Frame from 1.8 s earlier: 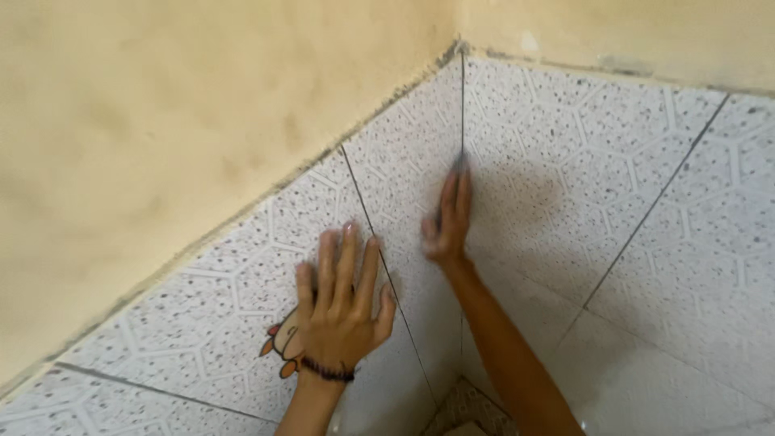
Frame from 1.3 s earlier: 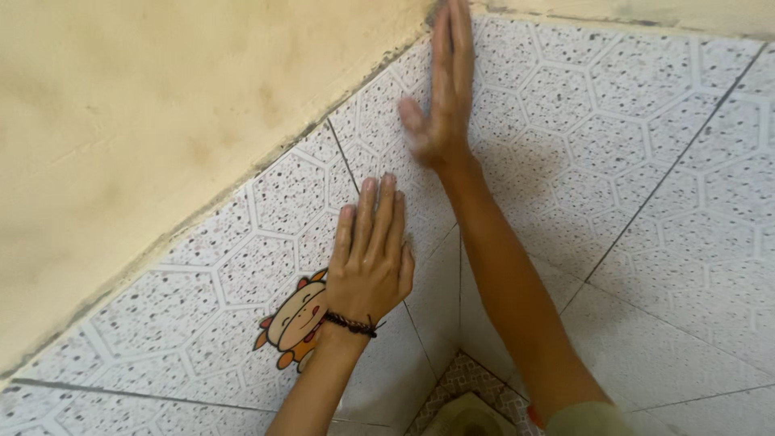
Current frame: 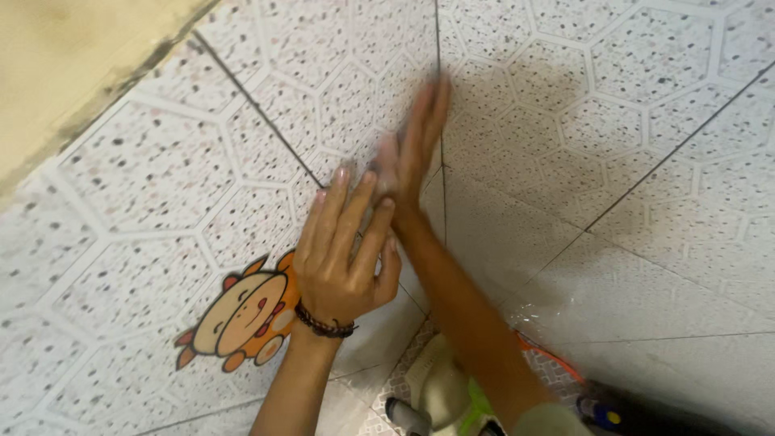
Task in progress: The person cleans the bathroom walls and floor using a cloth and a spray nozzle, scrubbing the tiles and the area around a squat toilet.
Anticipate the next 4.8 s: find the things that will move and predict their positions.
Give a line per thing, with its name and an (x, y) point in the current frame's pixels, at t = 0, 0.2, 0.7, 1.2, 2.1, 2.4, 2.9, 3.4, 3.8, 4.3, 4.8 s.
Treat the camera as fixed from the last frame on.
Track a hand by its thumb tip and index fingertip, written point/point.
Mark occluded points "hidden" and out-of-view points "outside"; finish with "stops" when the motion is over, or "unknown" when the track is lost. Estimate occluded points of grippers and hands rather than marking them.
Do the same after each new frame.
small grey scrubbing cloth: (419, 34) (422, 41) (434, 163) (425, 166) (402, 172) hidden hidden hidden hidden (423, 23) (405, 127)
left hand: (381, 233)/(387, 200) (373, 241)/(371, 210) (384, 246)/(389, 221) (377, 241)/(378, 212) (378, 288)/(375, 259) (344, 293)/(344, 262) (334, 291)/(318, 244) (334, 298)/(325, 251) (341, 276)/(328, 231) (338, 263)/(319, 215) (312, 224)/(287, 183)
right hand: (374, 131)/(419, 71) (394, 34)/outside (405, 163)/(440, 128) (400, 239)/(440, 200) (380, 165)/(424, 91) (414, 106)/(484, 10) (381, 115)/(431, 60) (387, 155)/(444, 116) (422, 205)/(448, 165) (390, 56)/outside (372, 134)/(401, 92)

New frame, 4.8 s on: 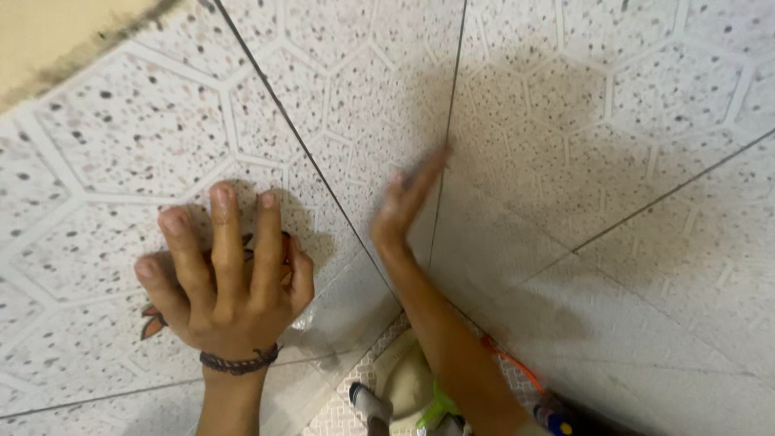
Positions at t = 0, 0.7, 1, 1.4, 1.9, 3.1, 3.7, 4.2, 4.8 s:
small grey scrubbing cloth: (424, 165) (375, 240) (352, 274) (310, 339) outside hidden hidden outside hidden
left hand: (282, 248)/(263, 199) (295, 300)/(293, 264) (255, 398)/(238, 381) outside outside outside outside outside outside
right hand: (385, 160)/(432, 125) (384, 248)/(427, 192) (276, 282)/(318, 164) (261, 412)/(279, 356) outside unknown

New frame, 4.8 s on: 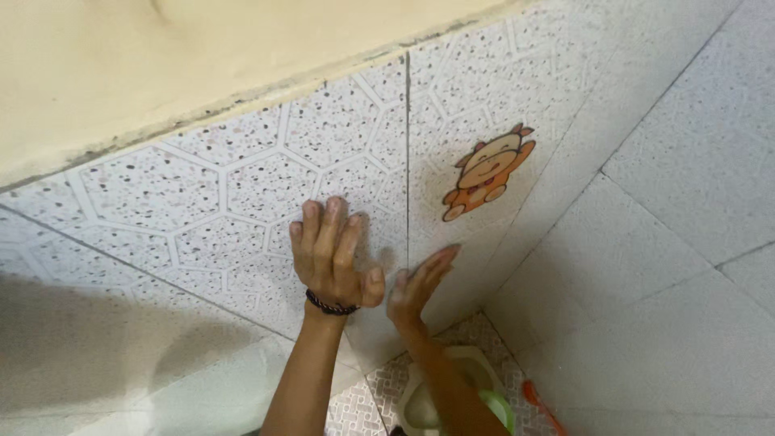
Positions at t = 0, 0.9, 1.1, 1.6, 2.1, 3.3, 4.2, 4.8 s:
small grey scrubbing cloth: hidden hidden hidden (531, 149) (522, 211) (204, 229) (95, 183) outside
left hand: (369, 263)/(352, 217) (396, 240)/(391, 208) (402, 247)/(393, 215) (395, 261)/(373, 225) (399, 276)/(384, 238) (81, 378)/(32, 344) (53, 376)/(1, 326) outside
right hand: (389, 272)/(430, 232) (457, 230)/(500, 192) (486, 219)/(536, 155) (472, 227)/(515, 159) (474, 273)/(510, 213) (179, 323)/(171, 255) (82, 326)/(71, 234) outside

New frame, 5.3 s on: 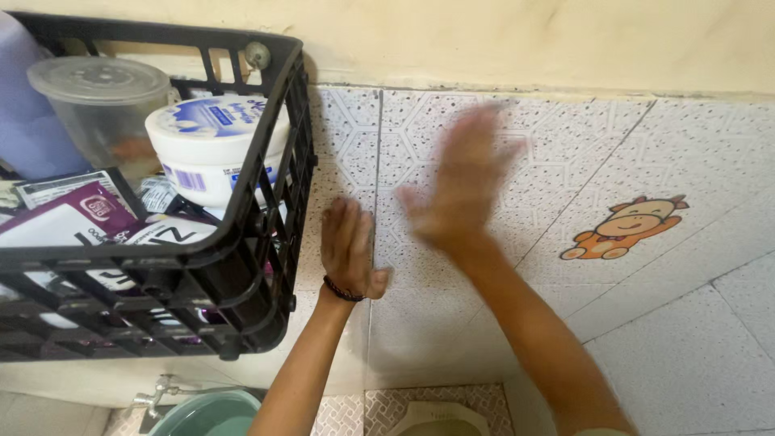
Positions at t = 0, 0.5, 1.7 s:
small grey scrubbing cloth: (492, 111) (432, 112) hidden
left hand: (380, 265)/(365, 209) (382, 268)/(362, 214) (407, 264)/(385, 214)
right hand: (429, 166)/(500, 134) (386, 213)/(397, 147) (437, 194)/(484, 129)

